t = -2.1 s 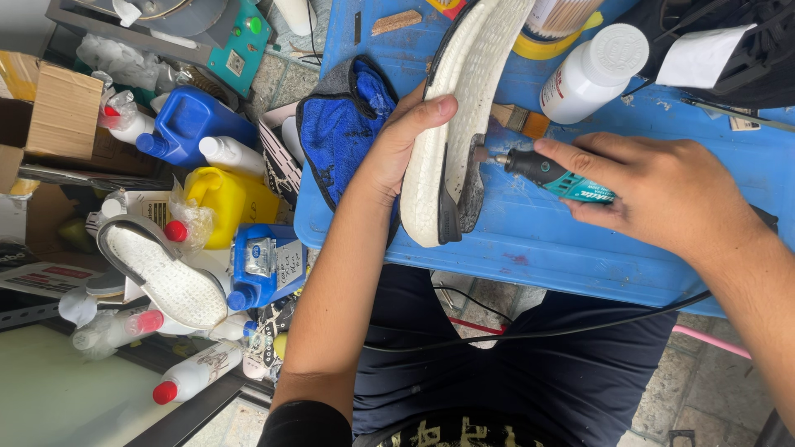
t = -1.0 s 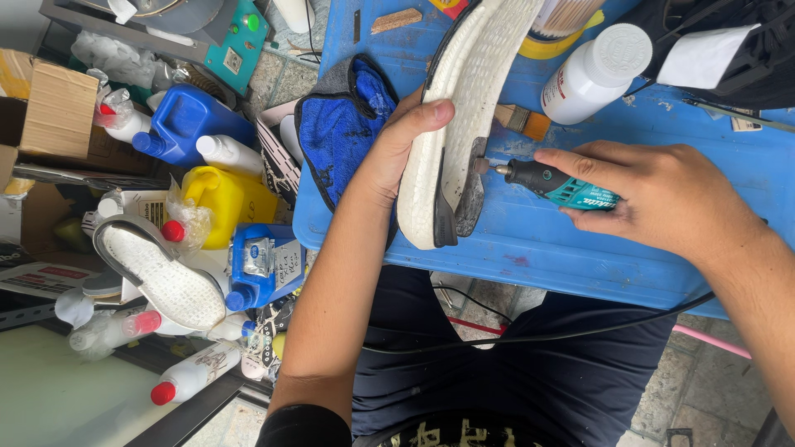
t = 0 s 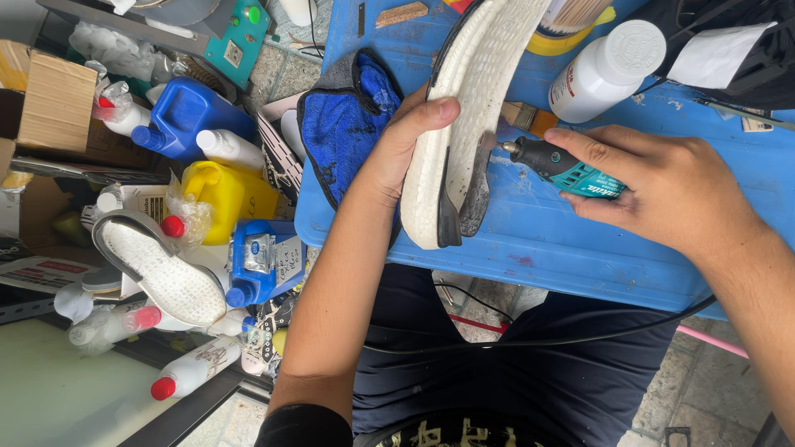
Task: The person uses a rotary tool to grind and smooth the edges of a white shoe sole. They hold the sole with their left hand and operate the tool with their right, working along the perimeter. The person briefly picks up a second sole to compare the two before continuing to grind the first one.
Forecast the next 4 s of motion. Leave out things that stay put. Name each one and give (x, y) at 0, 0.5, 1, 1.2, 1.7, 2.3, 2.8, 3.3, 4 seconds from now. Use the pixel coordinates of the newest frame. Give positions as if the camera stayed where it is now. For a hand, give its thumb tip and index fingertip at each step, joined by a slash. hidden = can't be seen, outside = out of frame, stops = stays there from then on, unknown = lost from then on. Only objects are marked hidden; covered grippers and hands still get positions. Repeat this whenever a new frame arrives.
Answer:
white shoe sole with black trim: (462, 112) (462, 111) (463, 111) (466, 111) (467, 112) (470, 115) (467, 94) (462, 88) (466, 88)
teal and black rotary tool: (586, 176) (583, 182) (588, 184) (588, 179) (591, 181) (587, 198) (587, 195) (583, 171) (585, 167)
left hand: (450, 107)/(477, 81) (451, 108)/(478, 78) (453, 109)/(478, 78) (454, 113)/(477, 78) (458, 116)/(479, 76) (468, 127)/(482, 66) (466, 124)/(458, 27) (467, 133)/(453, 25) (475, 132)/(458, 27)
right hand: (568, 206)/(548, 136) (567, 208)/(543, 142) (572, 214)/(548, 146) (570, 209)/(548, 140) (579, 211)/(550, 143) (589, 226)/(549, 163) (587, 222)/(553, 154) (590, 195)/(553, 126) (587, 197)/(554, 123)

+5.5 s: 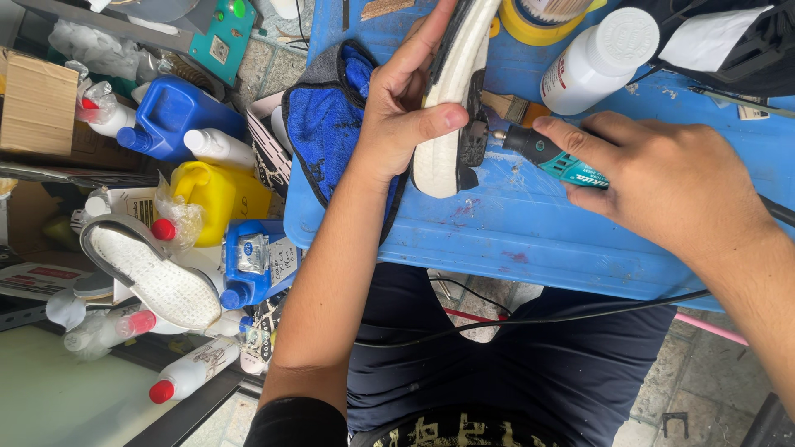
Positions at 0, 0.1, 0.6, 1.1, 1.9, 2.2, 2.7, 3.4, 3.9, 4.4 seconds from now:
white shoe sole with black trim: (455, 79) (453, 79) (454, 79) (456, 80) (455, 79) (457, 78) (457, 79) (455, 80) (456, 81) (471, 77)
teal and black rotary tool: (576, 168) (578, 162) (572, 166) (565, 175) (580, 151) (580, 160) (578, 160) (573, 173) (574, 171) (580, 176)
left hand: (464, 125)/(447, 17) (462, 123)/(445, 15) (464, 127)/(447, 16) (465, 129)/(448, 18) (460, 126)/(447, 20) (461, 119)/(446, 20) (464, 123)/(449, 21) (463, 131)/(450, 26) (460, 144)/(446, 24) (473, 155)/(454, 19)
right hand: (580, 196)/(545, 123) (584, 194)/(549, 119) (572, 194)/(538, 119) (569, 202)/(535, 131) (585, 185)/(547, 103) (586, 189)/(549, 115) (585, 190)/(548, 115) (577, 203)/(549, 131) (580, 202)/(551, 130) (584, 203)/(559, 135)

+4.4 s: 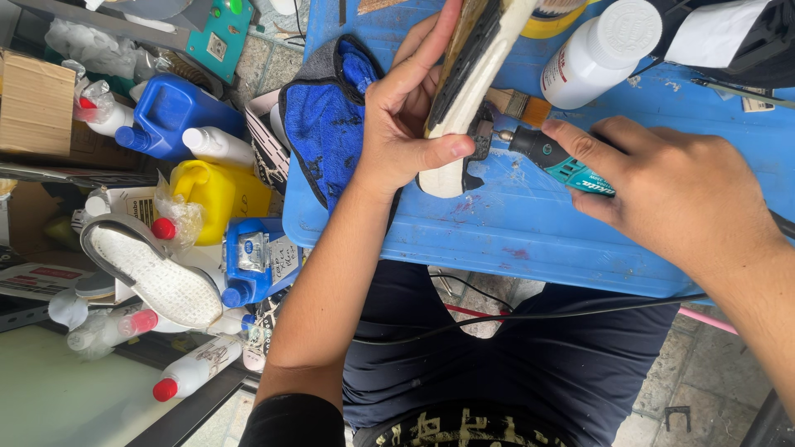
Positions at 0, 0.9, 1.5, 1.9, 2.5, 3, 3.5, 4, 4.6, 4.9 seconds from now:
white shoe sole with black trim: (470, 75) (479, 74) (475, 73) (472, 65) (484, 65) (485, 61) stops
teal and black rotary tool: (580, 174) (579, 197) (576, 192) (575, 166) (568, 174) (578, 171) (580, 175) (574, 170) (567, 174) (568, 166)
right hand: (584, 201)/(559, 132) (577, 224)/(554, 152) (578, 221)/(556, 149) (577, 194)/(555, 118) (567, 203)/(547, 129) (575, 203)/(560, 125) (575, 205)/(563, 130) (571, 202)/(556, 120) (562, 203)/(545, 129) (566, 199)/(546, 120)

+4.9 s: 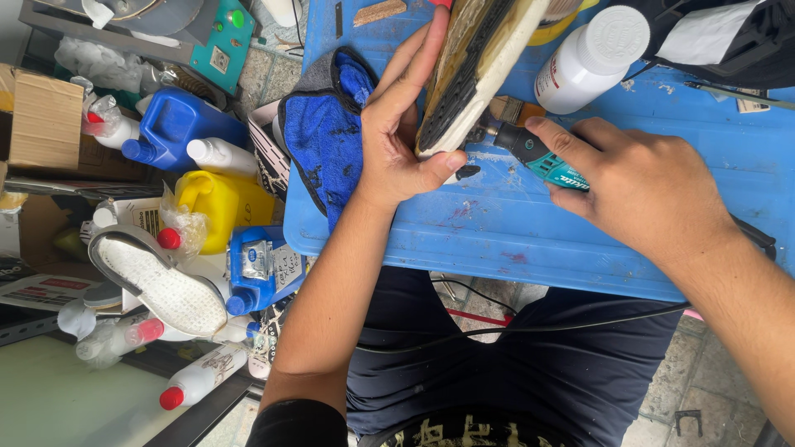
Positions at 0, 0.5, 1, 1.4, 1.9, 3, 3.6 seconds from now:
white shoe sole with black trim: (473, 65) (470, 68) (466, 68) (465, 69) (462, 72) (412, 77) (448, 108)
teal and black rotary tool: (562, 168) (556, 169) (551, 175) (565, 165) (562, 171) (564, 187) (555, 172)
left hand: (466, 160)/(438, 35) (462, 158)/(437, 29) (461, 159)/(432, 28) (465, 156)/(432, 31) (460, 157)/(429, 28) (421, 169)/(368, 36) (451, 210)/(414, 46)

